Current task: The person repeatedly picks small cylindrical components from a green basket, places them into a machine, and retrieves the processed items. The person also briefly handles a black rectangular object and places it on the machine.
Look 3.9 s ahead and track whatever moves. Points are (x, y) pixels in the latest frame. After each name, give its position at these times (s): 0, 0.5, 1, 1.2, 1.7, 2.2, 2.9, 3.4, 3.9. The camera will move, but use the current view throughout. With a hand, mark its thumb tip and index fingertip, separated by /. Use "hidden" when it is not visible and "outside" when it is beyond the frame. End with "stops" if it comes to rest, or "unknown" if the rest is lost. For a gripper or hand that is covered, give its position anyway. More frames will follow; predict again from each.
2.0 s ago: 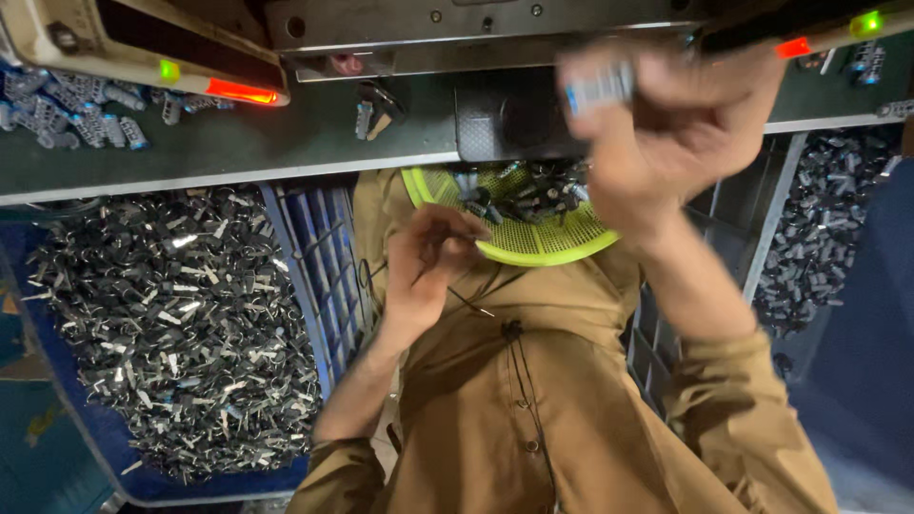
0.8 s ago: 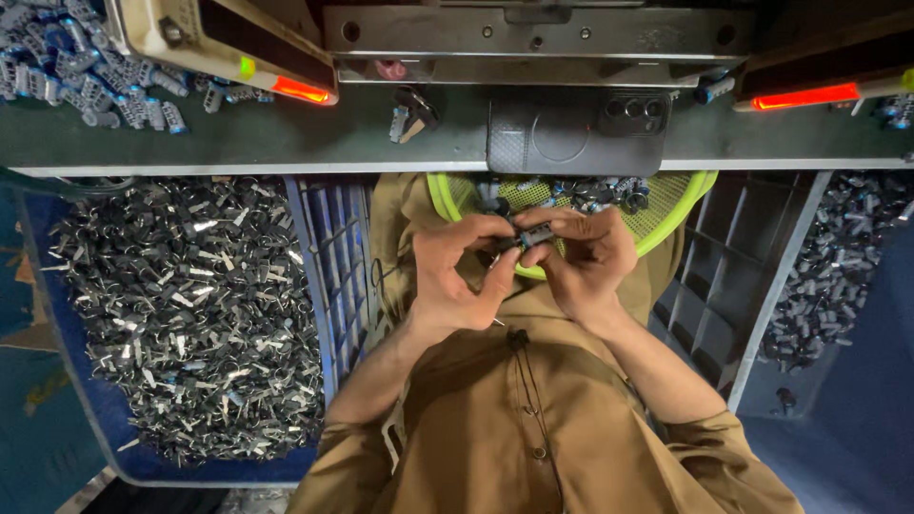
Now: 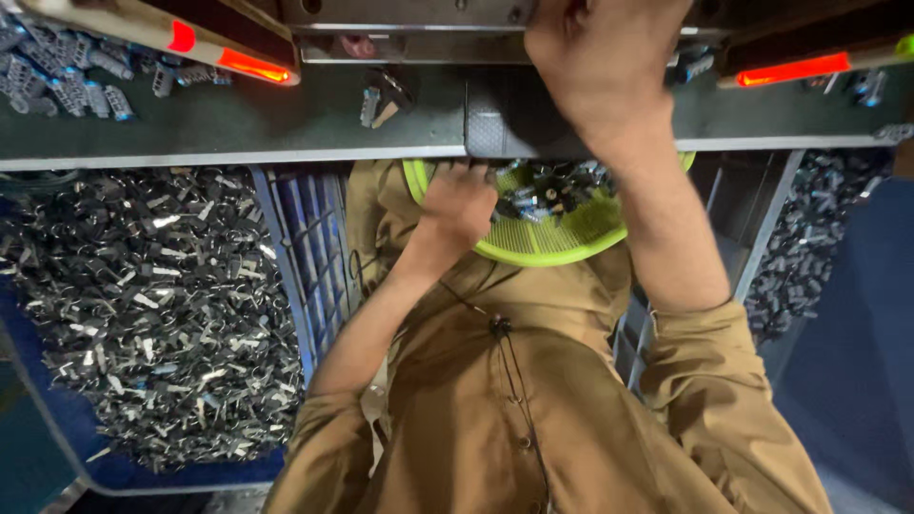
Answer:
small grey lock cylinder with blue end: hidden (504, 207) (531, 225) (560, 214) hidden hidden hidden hidden hidden
small grey lock cylinder with blue end: hidden hidden hidden hidden hidden (520, 247) (509, 232) (587, 11) hidden
left hand: (481, 201)/(483, 196) (491, 217)/(484, 210) (531, 231)/(526, 212) (520, 245)/(515, 234) (483, 244)/(494, 253) (482, 237)/(480, 233) (484, 250)/(479, 233) (485, 252)/(488, 246) (518, 200)/(518, 191)

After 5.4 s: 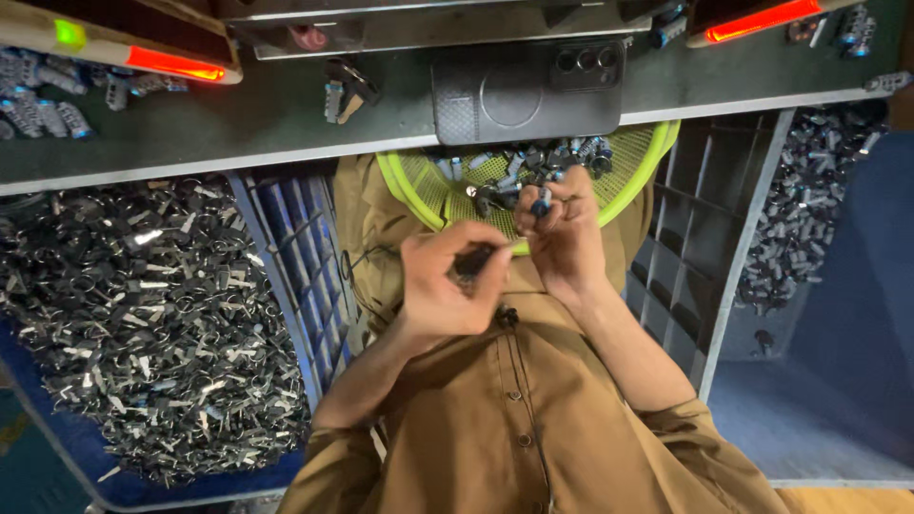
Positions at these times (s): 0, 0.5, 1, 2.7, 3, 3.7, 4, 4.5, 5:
small grey lock cylinder with blue end: hidden hidden hidden hidden hidden (532, 222) (518, 229) (524, 225) (530, 195)
left hand: (503, 244)/(497, 236) (466, 236)/(468, 256) (453, 255)/(462, 262) (489, 198)/(495, 190) (503, 207)/(506, 195) (514, 238)/(509, 219) (496, 258)/(485, 244) (484, 276)/(481, 237) (468, 218)/(483, 187)
right hand: (539, 199)/(559, 197) outside outside unknown

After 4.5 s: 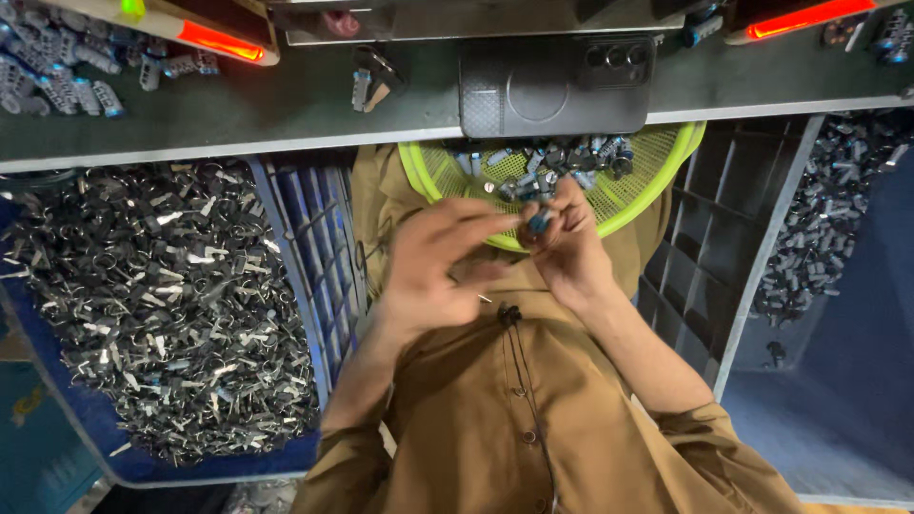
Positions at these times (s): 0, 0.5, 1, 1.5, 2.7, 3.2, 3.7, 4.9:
small grey lock cylinder with blue end: (540, 221) (547, 192) (674, 181) hidden hidden hidden hidden hidden
small grey lock cylinder with blue end: hidden hidden hidden (505, 198) (578, 176) (565, 122) hidden hidden
left hand: (499, 269)/(499, 229) (485, 211)/(502, 179) (552, 155)/(554, 142) (516, 198)/(519, 197) (492, 208)/(497, 211) (499, 220)/(498, 222) (488, 221)/(491, 226) (474, 229)/(487, 209)
right hand: (536, 220)/(555, 205) (559, 205)/(577, 199) (692, 185)/(710, 180) unknown

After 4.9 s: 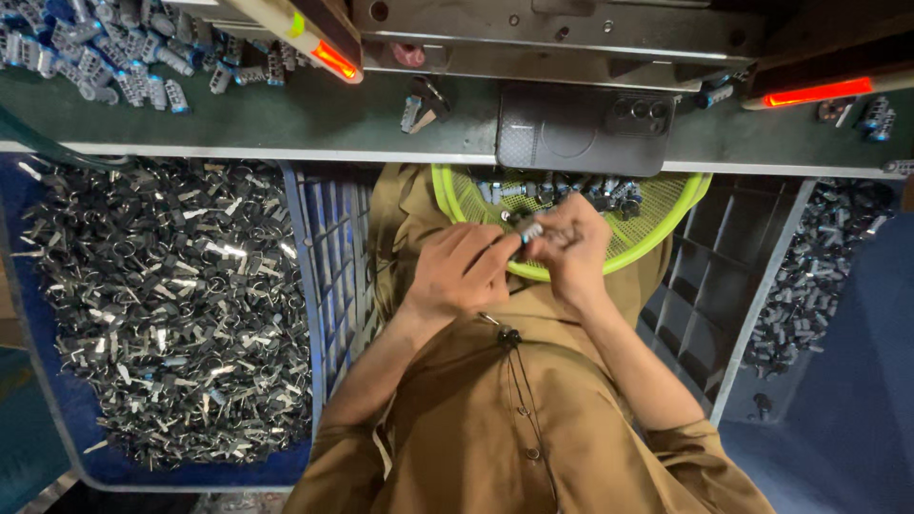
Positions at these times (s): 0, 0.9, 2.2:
left hand: (495, 254)/(512, 237) (527, 231)/(537, 208) (528, 266)/(546, 255)

